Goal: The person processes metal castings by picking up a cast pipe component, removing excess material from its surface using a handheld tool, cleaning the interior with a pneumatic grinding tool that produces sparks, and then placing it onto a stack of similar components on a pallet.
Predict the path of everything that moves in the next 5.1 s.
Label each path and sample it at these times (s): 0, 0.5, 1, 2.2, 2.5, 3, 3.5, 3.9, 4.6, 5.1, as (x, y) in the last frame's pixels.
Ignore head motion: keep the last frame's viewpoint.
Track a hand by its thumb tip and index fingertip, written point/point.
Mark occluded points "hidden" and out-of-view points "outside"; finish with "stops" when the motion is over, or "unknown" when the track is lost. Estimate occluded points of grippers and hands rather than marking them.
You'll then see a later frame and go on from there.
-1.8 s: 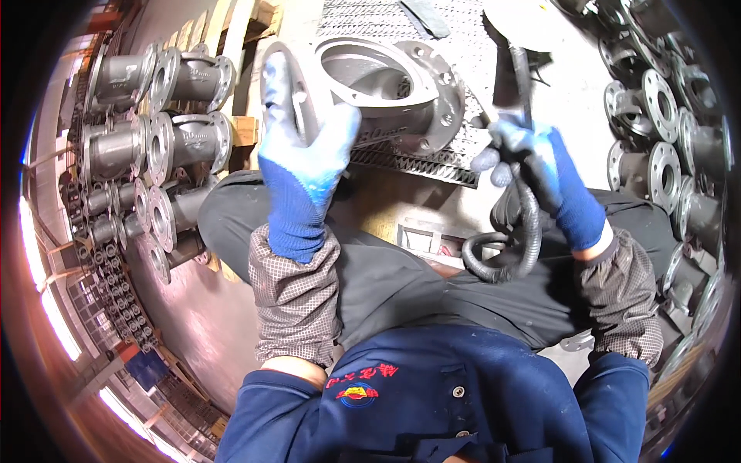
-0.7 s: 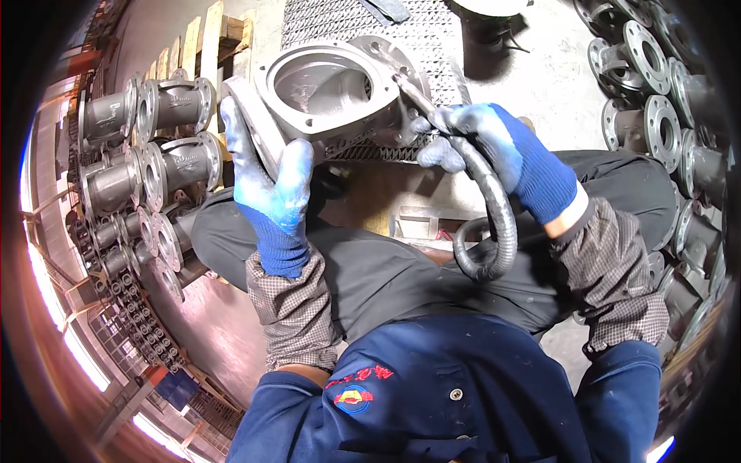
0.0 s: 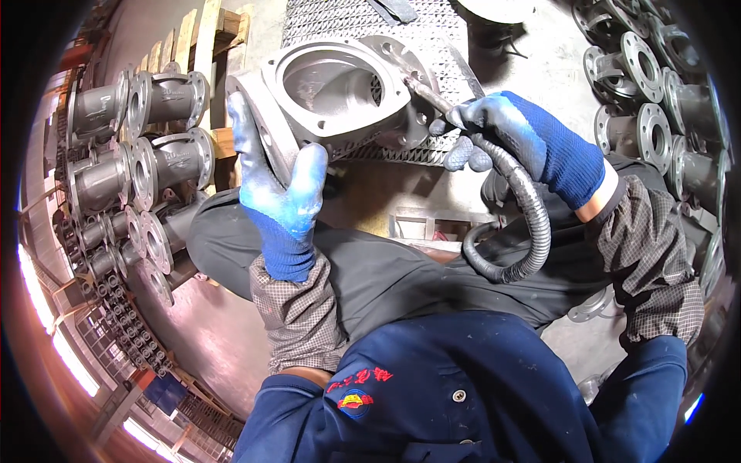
pneumatic grinder with hose: (449, 111) (450, 111) (453, 114) (455, 131) (442, 131) (447, 135) (445, 124) (446, 123) (446, 135) (441, 137)
flat metal scraper blade: (469, 75) (468, 72) (474, 78) (474, 97) (466, 99) (472, 106) (470, 95) (470, 95) (470, 106) (466, 112)
left hand: (318, 143)/(243, 99) (317, 149)/(245, 97) (319, 150)/(245, 97) (321, 148)/(242, 100) (318, 148)/(240, 102) (315, 149)/(238, 105) (292, 154)/(232, 121) (288, 161)/(233, 122) (294, 158)/(230, 123) (293, 155)/(235, 116)
right hand: (468, 151)/(451, 143) (472, 155)/(455, 139) (473, 147)/(456, 139) (473, 173)/(468, 151) (447, 169)/(434, 147) (459, 175)/(441, 158) (459, 155)/(436, 151) (462, 155)/(439, 152) (466, 189)/(464, 164) (457, 187)/(444, 159)

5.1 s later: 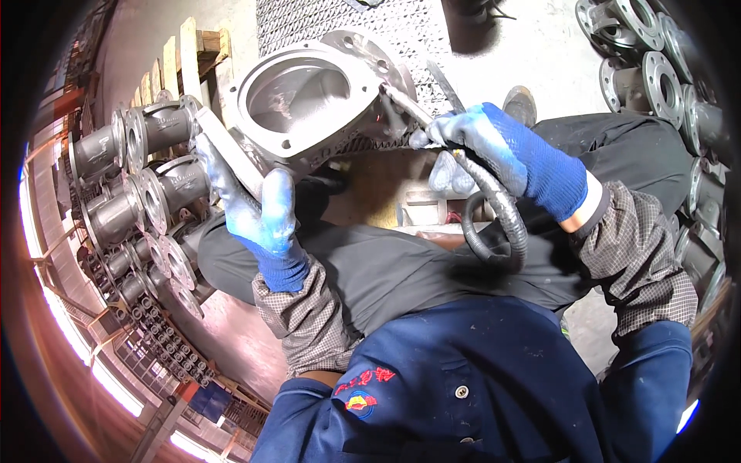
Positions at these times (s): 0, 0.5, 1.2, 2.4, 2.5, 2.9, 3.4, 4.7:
grey flanged valve casting: (301, 106) (301, 107) (298, 108) (289, 132) (290, 122) (297, 120) (298, 117) (339, 59)
pneumatic grinder with hose: (424, 119) (422, 118) (418, 120) (385, 120) (385, 109) (361, 146) (291, 188) (483, 46)
flat metal scraper blade: (446, 88) (445, 85) (441, 89) (407, 89) (407, 82) (413, 124) (285, 157) (543, 29)
left hand: (273, 168)/(214, 141) (279, 169)/(211, 145) (270, 171)/(208, 147) (235, 188)/(215, 168) (223, 183)/(215, 157) (238, 167)/(215, 144) (212, 173)/(215, 135) (433, 68)/(380, 9)
right hand: (450, 170)/(432, 142) (447, 164)/(423, 136) (437, 155)/(417, 139) (399, 130)/(388, 143) (403, 130)/(393, 146) (396, 166)/(379, 174) (297, 204)/(305, 215) (529, 69)/(454, 55)

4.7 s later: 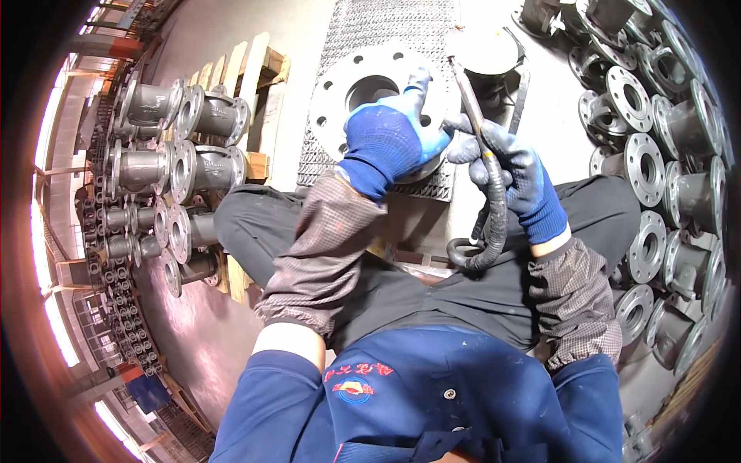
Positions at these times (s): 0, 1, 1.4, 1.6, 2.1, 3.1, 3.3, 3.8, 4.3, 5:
grey flanged valve casting: (376, 110) (391, 106) (391, 106) (391, 106) (396, 107) (393, 101) stops
pneumatic grinder with hose: (475, 116) (420, 145) (441, 144) (512, 126) (507, 127) (492, 120) stops
flat metal scraper blade: (519, 106) (489, 149) (496, 167) (549, 134) (515, 118) (504, 117) (480, 123) stops
left hand: (441, 130)/(415, 80) (427, 156)/(437, 141) (444, 152)/(461, 137) (411, 122)/(407, 103) (435, 157)/(438, 92) (413, 151)/(430, 95) stops
right hand: (502, 133)/(455, 121) (456, 212)/(448, 187) (468, 205)/(455, 191) (514, 153)/(500, 146) (504, 132)/(498, 134) (511, 145)/(502, 118) (504, 144)/(498, 122) (522, 162)/(492, 115) (523, 154)/(491, 113) (491, 153)/(485, 123)

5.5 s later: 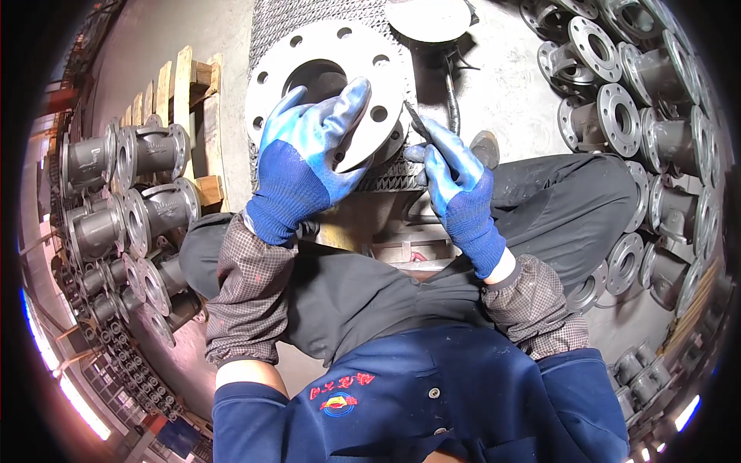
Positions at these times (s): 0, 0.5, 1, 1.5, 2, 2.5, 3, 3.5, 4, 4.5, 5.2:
grey flanged valve casting: (328, 97) (327, 94) (327, 94) (327, 94) (335, 127) (328, 135) (320, 135) (402, 125) (369, 86) (330, 141) (118, 309)
flat metal scraper blade: (419, 125) (430, 97) (410, 78) (410, 87) (453, 82) (439, 75) (408, 92) (525, 85) (479, 62) (419, 41) (117, 253)
left hand: (365, 153)/(372, 88) (358, 157)/(367, 86) (356, 159)/(368, 85) (356, 158)/(366, 86) (360, 114)/(309, 64) (322, 58)/(292, 22) (266, 126)/(264, 102) (333, 102)/(340, 106) (316, 21)/(336, 14) (261, 134)/(277, 115) (111, 323)/(108, 314)
right hand: (431, 153)/(425, 120) (436, 129)/(430, 105) (396, 86)/(407, 67) (402, 93)/(402, 84) (431, 96)/(416, 98) (418, 88)/(404, 90) (393, 114)/(390, 99) (485, 101)/(465, 101) (460, 51)/(442, 46) (386, 91)/(375, 71) (96, 279)/(94, 276)

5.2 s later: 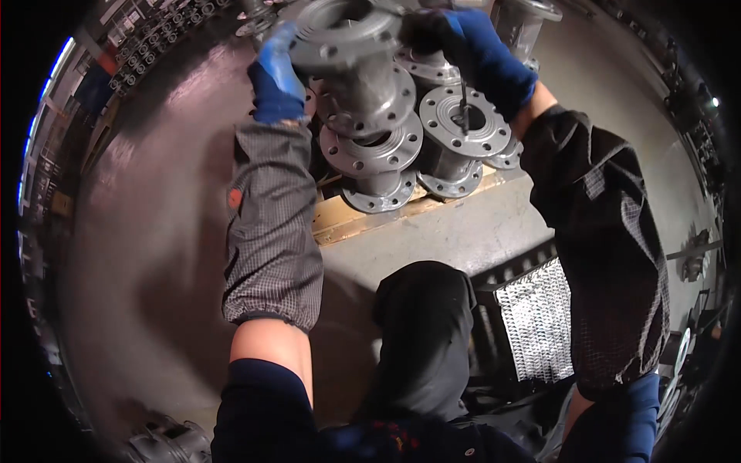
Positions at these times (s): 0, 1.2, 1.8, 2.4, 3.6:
grey flanged valve casting: (353, 64) hidden hidden hidden (341, 46)
grey flanged valve casting: hidden outside outside outside (584, 317)
flat metal scraper blade: (464, 102) (573, 441) outside outside (631, 333)
left hand: (296, 28)/(306, 22) (614, 261)/(607, 251) outside outside (583, 281)/(579, 282)
right hand: (420, 34)/(413, 27) (555, 452)/(538, 433) outside outside (612, 336)/(600, 344)

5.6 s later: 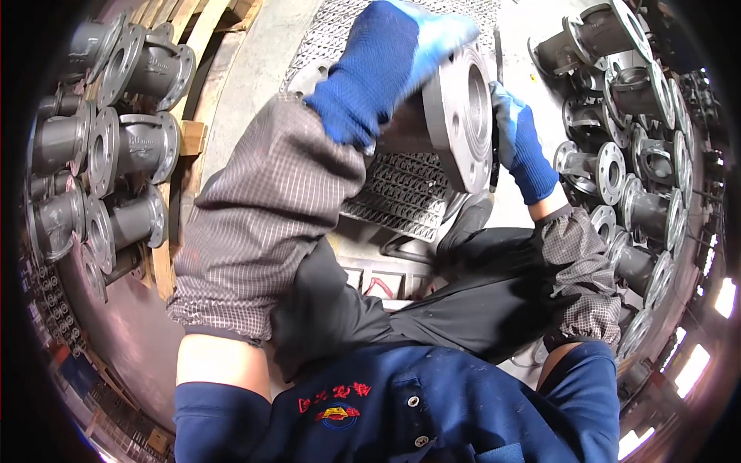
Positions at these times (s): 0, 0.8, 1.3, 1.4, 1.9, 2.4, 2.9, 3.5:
grey flanged valve casting: (417, 116) (391, 88) (360, 120) (348, 126) (350, 135) (323, 145) (315, 144) (322, 179)
flat metal scraper blade: (499, 67) (504, 46) (451, 74) (411, 73) (537, 81) (440, 95) (422, 74) (416, 113)
left hand: (465, 52)/(467, 26) (341, 25)/(346, 27) (276, 54)/(314, 64) (266, 62)/(290, 71) (276, 148)/(259, 101) (216, 144)/(239, 118) (213, 149)/(239, 128) (229, 180)/(213, 134)
right hand: (487, 96)/(480, 95) (486, 69)/(470, 82) (444, 127)/(443, 113) (427, 151)/(425, 151) (501, 100)/(475, 90) (419, 131)/(407, 118) (406, 120)/(404, 90) (378, 185)/(382, 153)

